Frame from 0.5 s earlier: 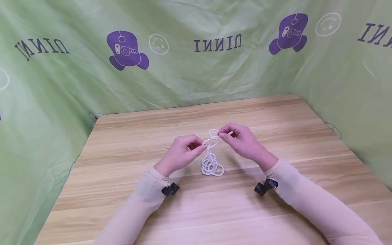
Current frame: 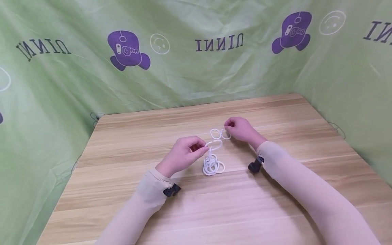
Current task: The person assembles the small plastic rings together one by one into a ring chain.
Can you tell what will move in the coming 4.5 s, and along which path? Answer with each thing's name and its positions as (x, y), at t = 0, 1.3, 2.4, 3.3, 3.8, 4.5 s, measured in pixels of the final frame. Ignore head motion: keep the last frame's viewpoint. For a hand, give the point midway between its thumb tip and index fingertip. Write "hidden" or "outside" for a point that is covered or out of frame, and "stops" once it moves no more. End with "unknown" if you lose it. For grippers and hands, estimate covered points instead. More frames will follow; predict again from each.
small white plastic ring: (226, 134) (235, 144) (227, 151) (221, 157) (217, 153) (205, 144)
left hand: (208, 150) (210, 153) (206, 152) (208, 158) (210, 162) (200, 150)
right hand: (226, 127) (235, 134) (228, 143) (221, 151) (219, 148) (217, 127)

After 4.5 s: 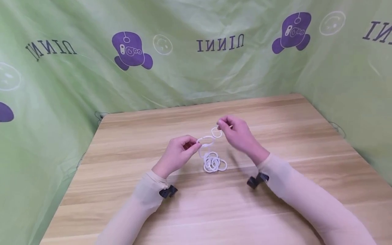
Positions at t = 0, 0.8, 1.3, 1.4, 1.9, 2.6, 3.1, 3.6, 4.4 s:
white plastic ring chain: (213, 161) (211, 162) (212, 161) (212, 162) (213, 163) (214, 163) (216, 155) (222, 138) (228, 139)
small white plastic ring: (206, 142) (207, 145) (208, 148) (209, 148) (209, 153) (213, 142) (216, 134) (228, 111) (264, 117)
small white plastic ring: (217, 132) (219, 139) (221, 138) (218, 136) (217, 152) (213, 148) (219, 119) (235, 96) (274, 107)
left hand: (201, 147) (201, 149) (203, 151) (203, 151) (205, 153) (208, 157) (209, 153) (208, 160) (176, 152)
right hand: (217, 125) (219, 136) (222, 133) (221, 131) (217, 145) (214, 143) (223, 113) (241, 87) (279, 99)

